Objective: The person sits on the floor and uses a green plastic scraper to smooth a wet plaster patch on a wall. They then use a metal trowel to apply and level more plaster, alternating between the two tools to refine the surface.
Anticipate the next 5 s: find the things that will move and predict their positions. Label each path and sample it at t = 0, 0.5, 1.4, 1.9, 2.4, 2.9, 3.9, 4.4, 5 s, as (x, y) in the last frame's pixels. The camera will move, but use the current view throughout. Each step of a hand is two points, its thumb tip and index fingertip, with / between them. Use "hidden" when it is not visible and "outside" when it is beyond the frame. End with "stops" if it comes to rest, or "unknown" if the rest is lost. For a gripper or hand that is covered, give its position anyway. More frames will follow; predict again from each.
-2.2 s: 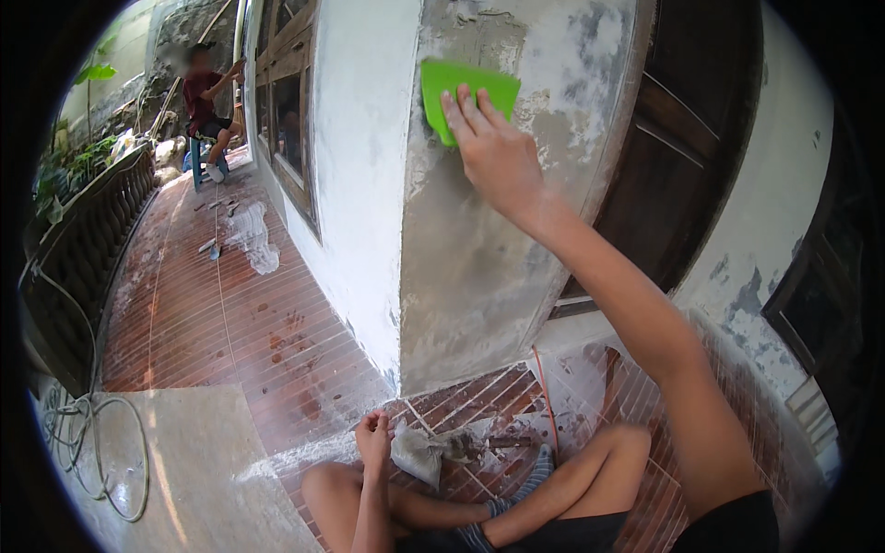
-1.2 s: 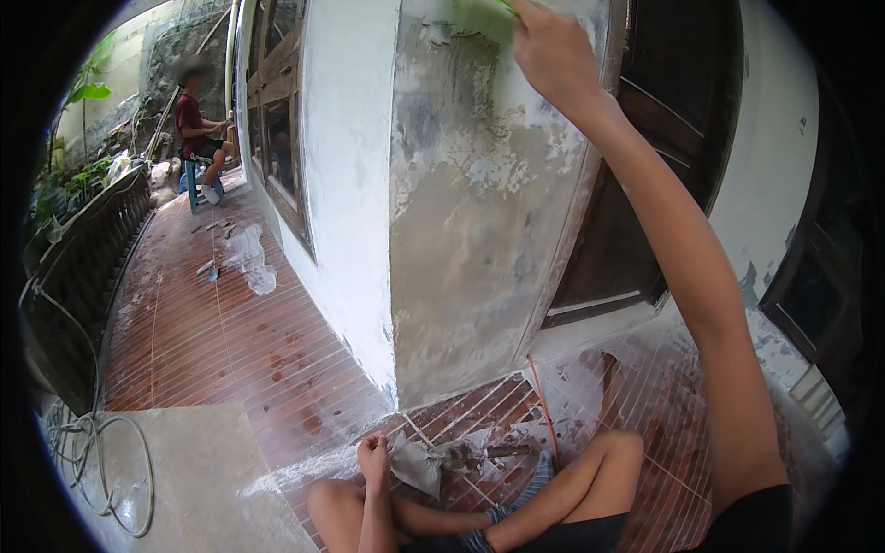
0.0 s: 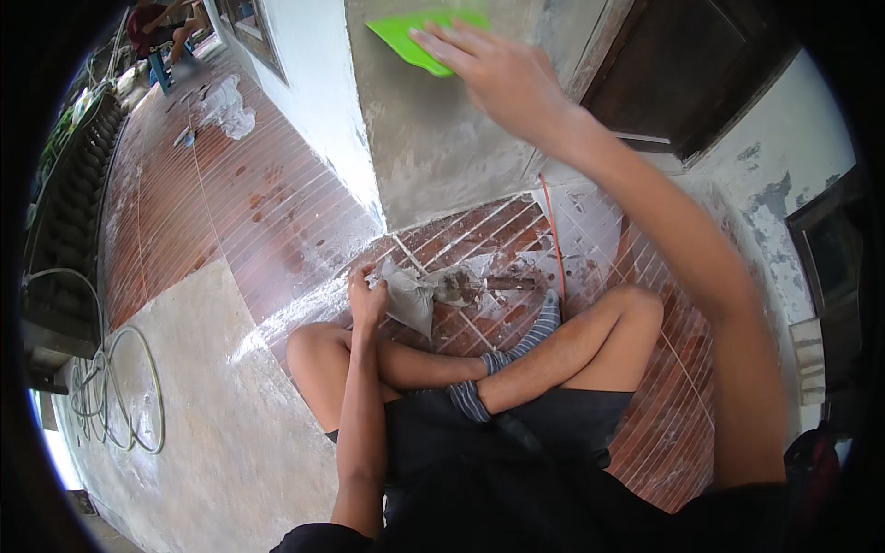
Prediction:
green plastic scraper: (429, 37) (518, 249) stops
metal trowel with wooden handle: (473, 286) (473, 286) (457, 277) (460, 276) (459, 272) (458, 273) (542, 126) hidden hidden
left hand: (381, 281)/(369, 266) (433, 325)/(402, 265) (422, 295)/(400, 281) (429, 306)/(425, 271) (434, 294)/(431, 272) (432, 294)/(432, 281) (426, 288)/(426, 269) stops
right hand: (466, 70)/(433, 38) (529, 238)/(538, 222) (476, 298)/(474, 299) (478, 296)/(474, 300) (482, 295)/(471, 297) (486, 297)/(472, 301) (563, 189)/(537, 166) unknown

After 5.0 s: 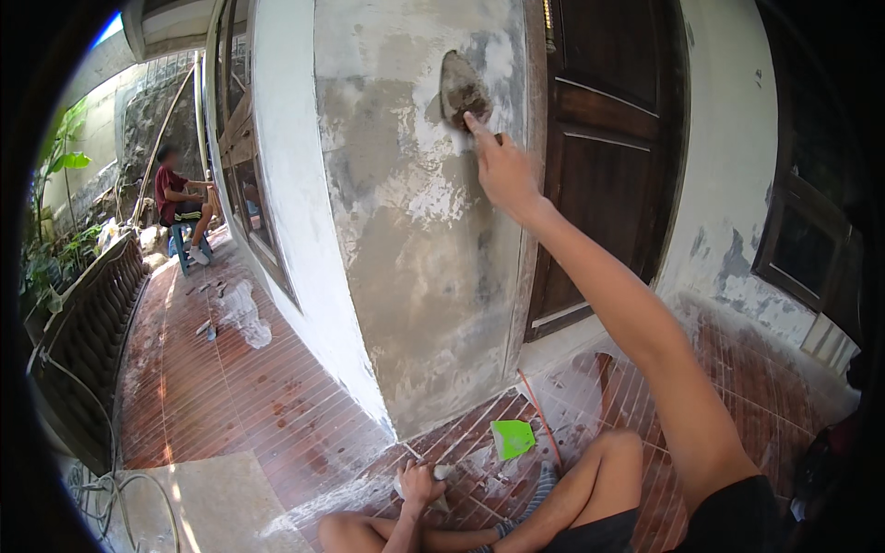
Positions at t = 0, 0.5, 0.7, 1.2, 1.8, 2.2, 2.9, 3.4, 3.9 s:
metal trowel with wooden handle: (466, 101) (486, 97) (435, 127) (431, 125) (413, 211) (427, 143) (395, 201) (377, 163) (382, 111)
right hand: (481, 158)/(466, 117) (497, 146)/(485, 108) (459, 173)/(443, 140) (459, 177)/(434, 148) (465, 234)/(430, 217) (458, 178)/(440, 149) (439, 207)/(415, 184) (427, 176)/(407, 154) (425, 136)/(406, 112)

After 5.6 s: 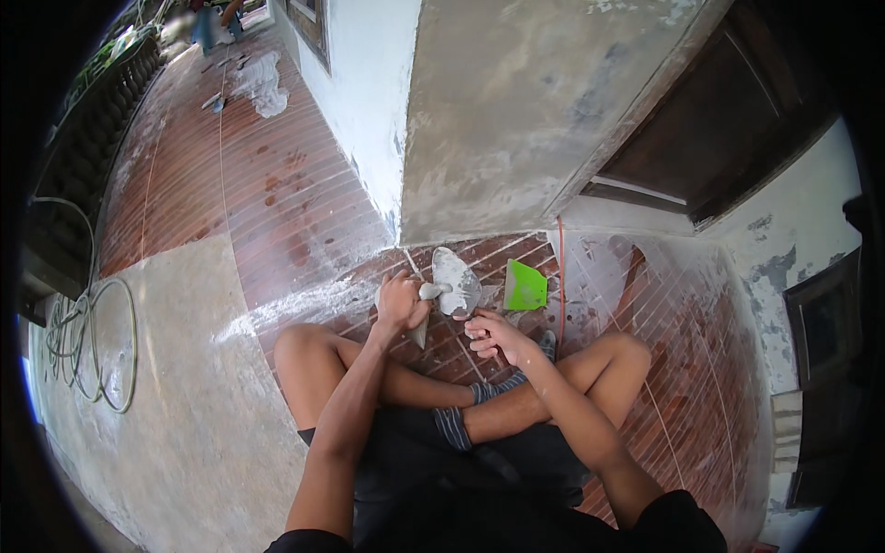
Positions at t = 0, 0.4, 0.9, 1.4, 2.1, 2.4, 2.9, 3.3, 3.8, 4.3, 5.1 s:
metal trowel with wooden handle: (458, 293) (583, 189) outside outside outside outside outside outside outside outside outside
right hand: (469, 325)/(458, 319) (584, 227)/(572, 202) (659, 12)/outside (659, 29)/outside outside (657, 19)/outside (652, 15)/outside (630, 40)/outside (689, 7)/outside outside (630, 42)/outside

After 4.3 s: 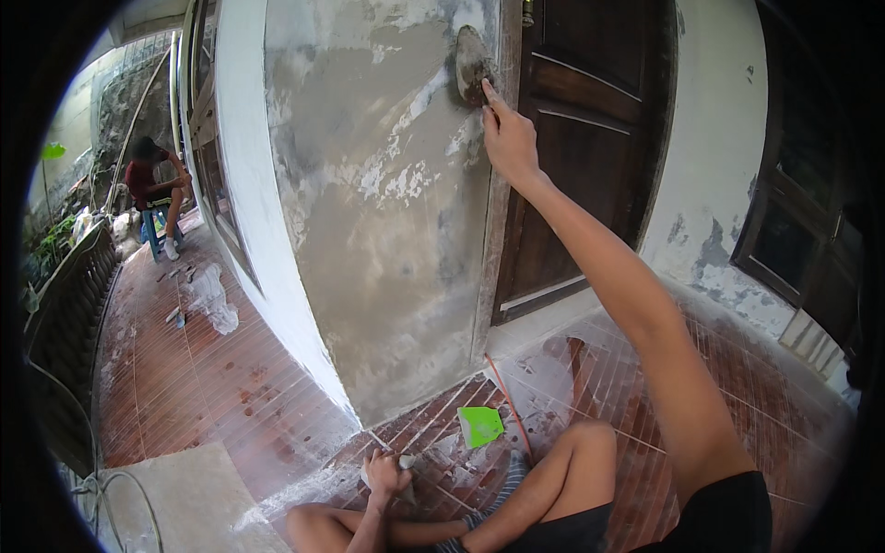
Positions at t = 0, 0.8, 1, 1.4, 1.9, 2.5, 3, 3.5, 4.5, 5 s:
metal trowel with wooden handle: (476, 77) (410, 176) (468, 71) (456, 188) (452, 205) (436, 235) (365, 258) (349, 234) (422, 138) (429, 452)
right hand: (484, 113)/(484, 78) (455, 198)/(424, 170) (489, 110)/(480, 73) (482, 216)/(469, 185) (470, 236)/(461, 202) (460, 263)/(448, 228) (403, 282)/(375, 255) (390, 250)/(358, 228) (448, 176)/(432, 142) (445, 467)/(439, 462)

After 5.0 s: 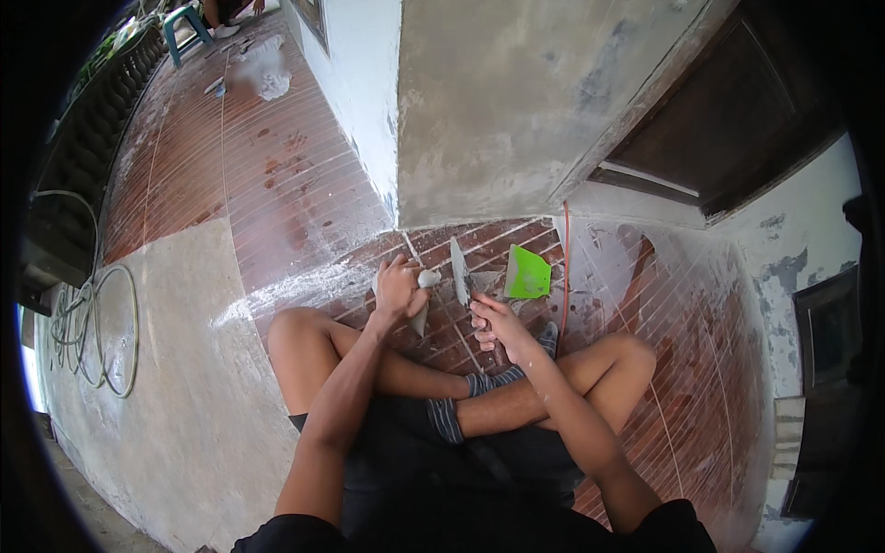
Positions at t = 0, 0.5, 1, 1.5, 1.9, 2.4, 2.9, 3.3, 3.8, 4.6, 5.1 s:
metal trowel with wooden handle: (462, 282) (449, 284) (597, 100) outside hidden hidden outside outside outside (489, 254) (449, 279)
right hand: (473, 308)/(468, 298) (469, 303)/(470, 308) (592, 152)/(577, 122) (516, 28)/outside unknown

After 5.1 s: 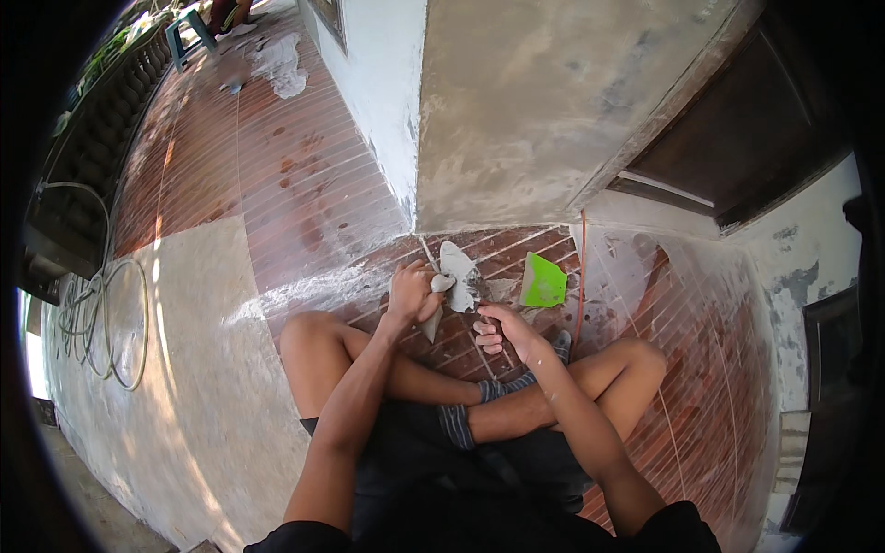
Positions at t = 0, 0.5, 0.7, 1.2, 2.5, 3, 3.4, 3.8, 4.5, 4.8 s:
green plastic scraper: (543, 282) (543, 282) (543, 282) (543, 282) (543, 282) (543, 282) (534, 282) (608, 229) hidden outside
metal trowel with wooden handle: (466, 286) (574, 213) outside hidden (569, 172) (480, 275) (484, 281) stops
right hand: (479, 308)/(484, 313) (583, 259)/(587, 290) (699, 30)/outside unknown

